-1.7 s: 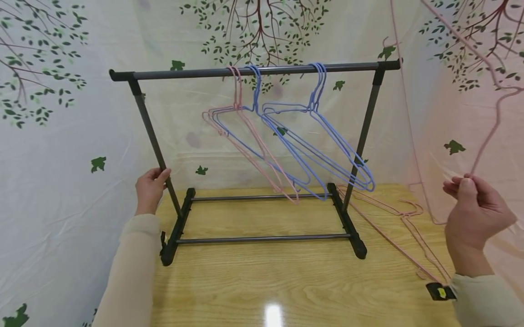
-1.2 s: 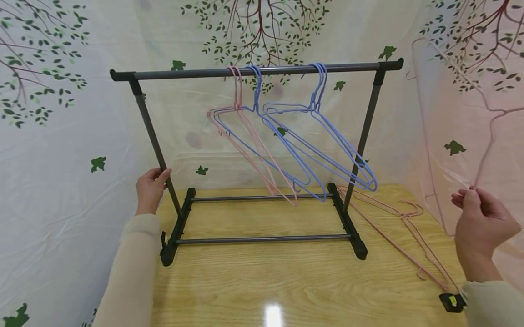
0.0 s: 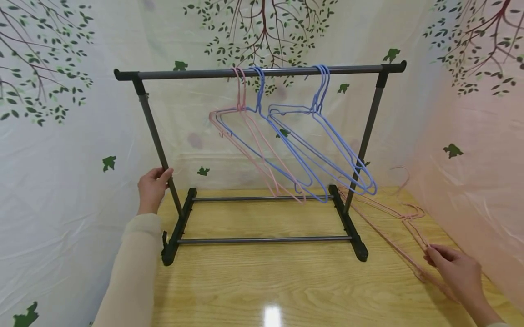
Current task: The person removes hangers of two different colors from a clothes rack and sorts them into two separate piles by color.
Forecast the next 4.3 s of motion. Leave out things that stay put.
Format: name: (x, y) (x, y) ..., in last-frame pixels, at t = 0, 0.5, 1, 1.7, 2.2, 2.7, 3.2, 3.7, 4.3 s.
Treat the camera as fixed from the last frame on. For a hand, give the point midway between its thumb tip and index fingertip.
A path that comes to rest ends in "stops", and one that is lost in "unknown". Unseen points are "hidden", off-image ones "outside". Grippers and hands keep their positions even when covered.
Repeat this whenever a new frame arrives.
pink wire hanger: (395, 218) (402, 231) stops
pink wire hanger: (258, 142) (258, 142) (258, 142) (258, 142) (258, 142) (258, 142) (262, 141) (271, 135) (306, 134)
right hand: (424, 248) (439, 249) (432, 230) (410, 158) (329, 143) (284, 154) (285, 156) (304, 164) (361, 182)

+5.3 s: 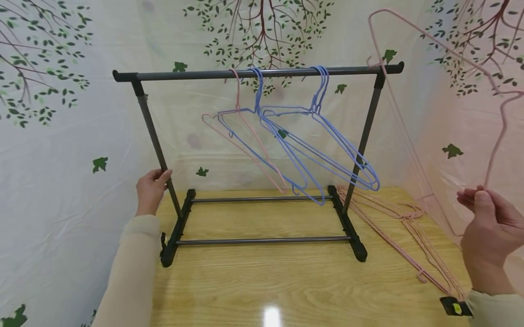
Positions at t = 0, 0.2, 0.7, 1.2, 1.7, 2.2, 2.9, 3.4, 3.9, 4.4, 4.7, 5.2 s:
pink wire hanger: (458, 123) (485, 122) (492, 143) (432, 201) (410, 228) (401, 233) stops
pink wire hanger: (247, 140) (247, 140) (247, 140) (247, 140) (247, 140) (247, 140) (247, 140) (247, 140) (247, 140) (246, 139) (247, 136) (244, 124)
right hand: (477, 188) (493, 190) (506, 206) (459, 232) (437, 247) (445, 231) (412, 158) (324, 144) (262, 150) (259, 151) (262, 148) (263, 148)

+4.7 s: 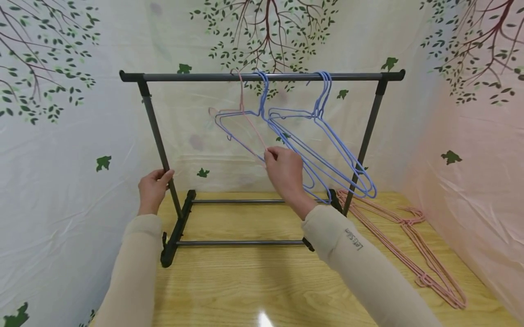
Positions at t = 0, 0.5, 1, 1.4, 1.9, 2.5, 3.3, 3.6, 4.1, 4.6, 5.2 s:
pink wire hanger: (249, 138) (247, 126) (252, 126) (268, 124) (325, 112) (396, 110) (466, 138) (436, 168) (395, 213) (402, 235) (401, 235)
right hand: (265, 150) (267, 149) (279, 158) (306, 163) (355, 159) (413, 154) (468, 177) (450, 197) (416, 231) (434, 237) (410, 180)

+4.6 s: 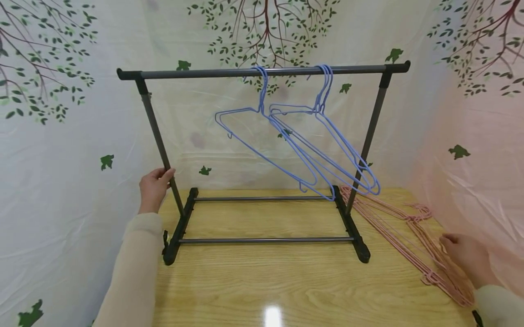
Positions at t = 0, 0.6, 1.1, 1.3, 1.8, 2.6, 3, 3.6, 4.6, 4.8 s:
blue wire hanger: (274, 143) (274, 143) (274, 143) (274, 143) (274, 143) (274, 143) (274, 143) (269, 142) (244, 146) (237, 152)
left hand: (174, 168) (174, 168) (165, 160) (158, 154) (178, 131) (279, 130) (293, 134) (290, 137) (272, 152) (262, 159)
right hand: (441, 234) (416, 176) (383, 122) (376, 118) (371, 121) stops

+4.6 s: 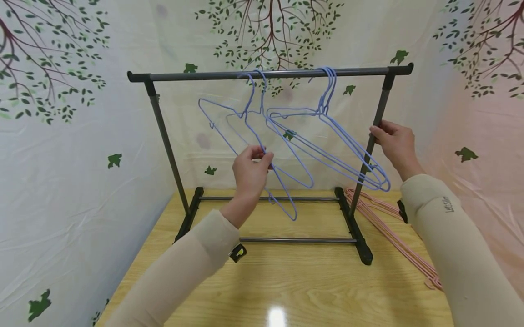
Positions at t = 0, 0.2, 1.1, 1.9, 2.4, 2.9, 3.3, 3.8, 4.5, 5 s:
blue wire hanger: (247, 147) (240, 153) (212, 187) (200, 186) (228, 202) (248, 219) (261, 237) (272, 256) (275, 284) (277, 298)
left hand: (271, 152) (261, 159) (218, 195) (196, 204) (198, 209) (216, 220) (228, 233) (241, 244) (243, 268) (246, 282)

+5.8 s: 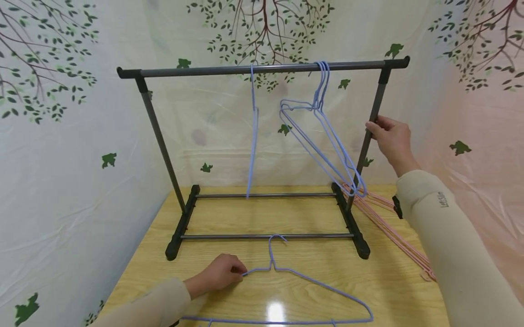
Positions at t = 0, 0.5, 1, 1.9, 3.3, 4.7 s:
blue wire hanger: (254, 142) (254, 142) (254, 142) (254, 141) (245, 131) (243, 183)
left hand: (246, 276) (246, 264) (237, 188) (259, 125) (246, 126) (233, 184)

